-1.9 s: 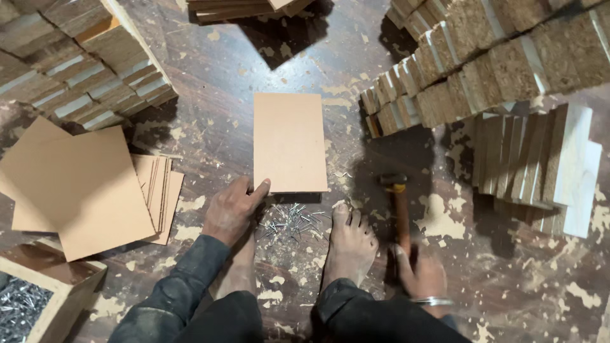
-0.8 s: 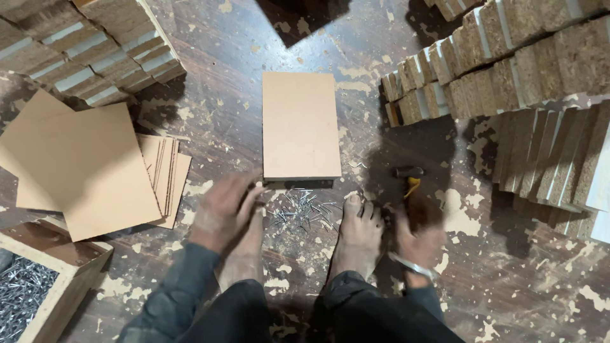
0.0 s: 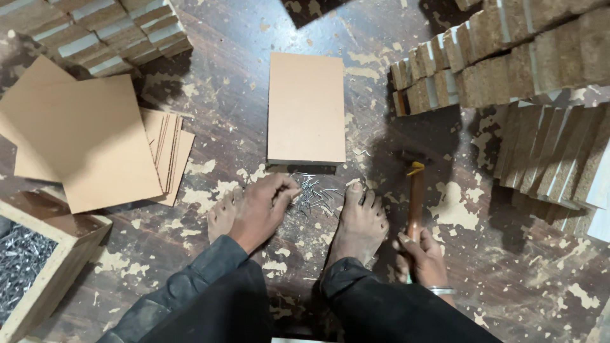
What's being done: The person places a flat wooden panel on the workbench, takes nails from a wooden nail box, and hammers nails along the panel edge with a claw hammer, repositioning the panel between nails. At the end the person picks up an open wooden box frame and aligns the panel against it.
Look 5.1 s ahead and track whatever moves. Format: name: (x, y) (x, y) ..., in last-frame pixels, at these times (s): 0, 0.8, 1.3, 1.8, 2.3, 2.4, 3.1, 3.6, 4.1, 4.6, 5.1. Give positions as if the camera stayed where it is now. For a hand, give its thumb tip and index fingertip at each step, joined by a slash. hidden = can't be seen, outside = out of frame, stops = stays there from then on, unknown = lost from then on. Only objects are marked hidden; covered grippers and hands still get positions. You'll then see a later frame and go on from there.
wooden-handled hammer with yellow tape: (416, 208) (329, 184) (335, 190) (337, 186) (339, 188) (335, 187) (331, 183) (347, 171) (342, 171) (337, 180) (336, 181)
left hand: (293, 191)/(292, 190) (271, 157)/(273, 148) (278, 158)/(276, 153) (277, 162)/(275, 157) (269, 166)/(275, 150) (267, 164)/(273, 152) (269, 166)/(272, 146) (271, 166)/(267, 147) (283, 171)/(270, 128) (280, 168)/(276, 132) (269, 108)/(268, 110)
right hand: (403, 239)/(407, 233) (351, 227)/(353, 210) (353, 229)/(354, 210) (357, 227)/(356, 211) (359, 229)/(357, 219) (356, 227)/(354, 216) (352, 223)/(355, 214) (367, 216)/(367, 216) (359, 214)/(358, 215) (356, 221)/(358, 221) (355, 223)/(356, 216)

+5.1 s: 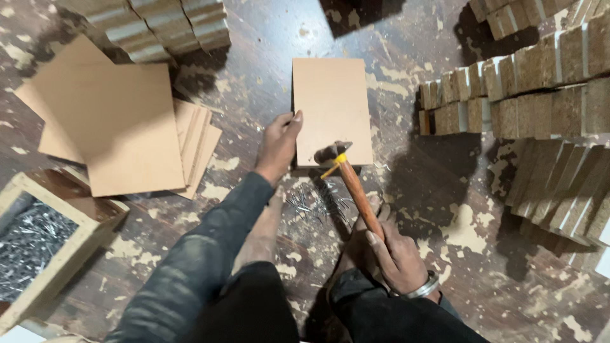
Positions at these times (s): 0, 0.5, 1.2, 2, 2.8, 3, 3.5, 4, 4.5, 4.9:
tan rectangular wooden panel: (332, 111) (337, 111) (343, 115) (342, 113) (347, 118) (343, 115) (344, 117) (345, 116) (343, 116) (339, 116)
wooden-handled hammer with yellow tape: (356, 192) (361, 183) (359, 161) (381, 150) (381, 165) (392, 145) (371, 155) (378, 157) hidden (396, 201)
left hand: (300, 113)/(296, 114) (300, 108)/(308, 126) (302, 111)/(304, 136) (301, 107)/(303, 135) (305, 111)/(315, 123) (303, 110)/(303, 135) stops
right hand: (372, 235)/(373, 229) (375, 240)/(375, 234) (394, 220)/(391, 233) (408, 211)/(401, 229) (400, 222)/(399, 240) (402, 217)/(391, 228) (383, 236)/(391, 234) (392, 244)/(398, 239) (388, 246)/(393, 230) (404, 250)/(405, 247)

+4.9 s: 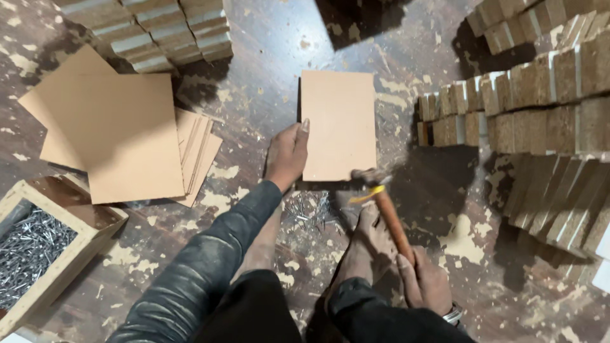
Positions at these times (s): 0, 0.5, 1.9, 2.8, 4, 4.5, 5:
tan rectangular wooden panel: (338, 126) (333, 127) (349, 132) (340, 216) (319, 135) (314, 131) (314, 130)
wooden-handled hammer with yellow tape: (393, 222) (424, 243) (443, 239) stops
white-faced particleboard block: hidden hidden (356, 182) (277, 201) hidden hidden hidden
left hand: (306, 125)/(303, 142) (313, 183)/(291, 135) (322, 183)/(322, 159) (312, 136)/(328, 136) (312, 170)/(303, 144) (299, 179)/(281, 131) (298, 177)/(281, 132)
right hand: (401, 260)/(403, 257) (410, 266)/(398, 272) (411, 245)/(420, 247) (389, 227)/(377, 214) outside unknown

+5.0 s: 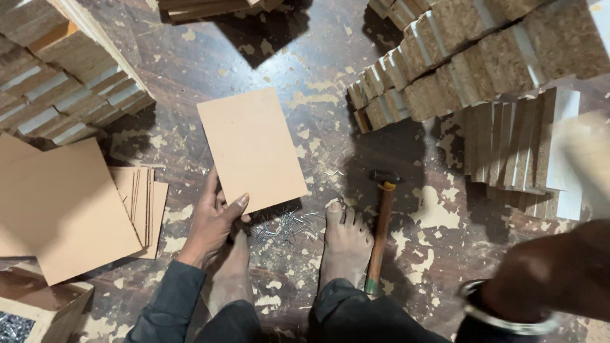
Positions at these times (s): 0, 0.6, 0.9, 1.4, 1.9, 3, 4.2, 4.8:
tan rectangular wooden panel: (252, 150) (254, 125) (262, 135) (267, 132) (268, 136) stops
left hand: (247, 199)/(222, 160) (236, 181)/(219, 139) (246, 177)/(231, 142) (250, 172)/(236, 137) (249, 198)/(234, 173) (232, 209)/(231, 202) (250, 228)/(242, 226) (271, 229)/(274, 221)

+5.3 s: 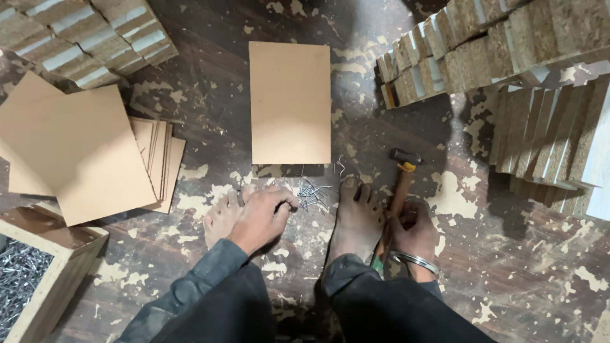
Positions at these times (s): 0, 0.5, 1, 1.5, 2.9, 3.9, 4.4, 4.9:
wooden-handled hammer with yellow tape: (395, 208) (397, 208) (398, 204) (372, 205) (390, 206) (398, 196) stops
small steel nail: hidden hidden (301, 173) hidden (324, 159) (328, 165) stops
left hand: (287, 204)/(294, 201) (289, 210)/(300, 200) (292, 176)/(297, 169) (309, 166)/(311, 159) (319, 159)/(318, 156) (253, 165)/(250, 148) (254, 166)/(252, 152) (261, 167)/(258, 156)
right hand: (389, 214)/(407, 207) (394, 216)/(398, 216) (395, 220)/(385, 215) (375, 239)/(381, 235) (386, 233)/(388, 233) (325, 169)/(334, 155) (328, 164)/(334, 159) (332, 165)/(344, 164)

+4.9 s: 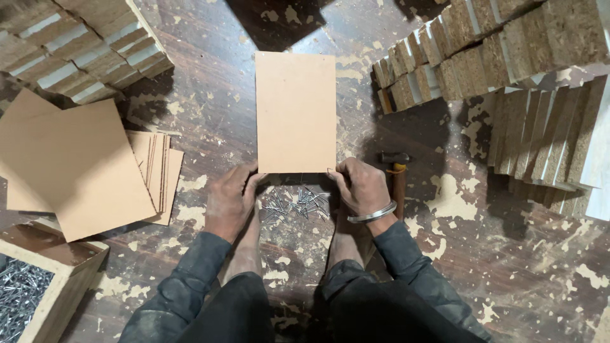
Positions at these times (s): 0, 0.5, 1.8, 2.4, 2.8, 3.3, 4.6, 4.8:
wooden-handled hammer with yellow tape: (397, 202) (397, 202) (397, 202) (397, 202) (397, 202) (397, 202) (396, 204) (376, 217)
left hand: (260, 176)/(257, 165) (252, 176)/(257, 164) (258, 178)/(260, 166) (250, 179)/(253, 171) stops
right hand: (331, 172)/(343, 171) (330, 174)/(343, 173) (339, 184)/(342, 176) (342, 182)/(344, 174) (338, 178)/(342, 174) (336, 177)/(341, 176) (394, 240)/(399, 233) (379, 244)/(381, 239)

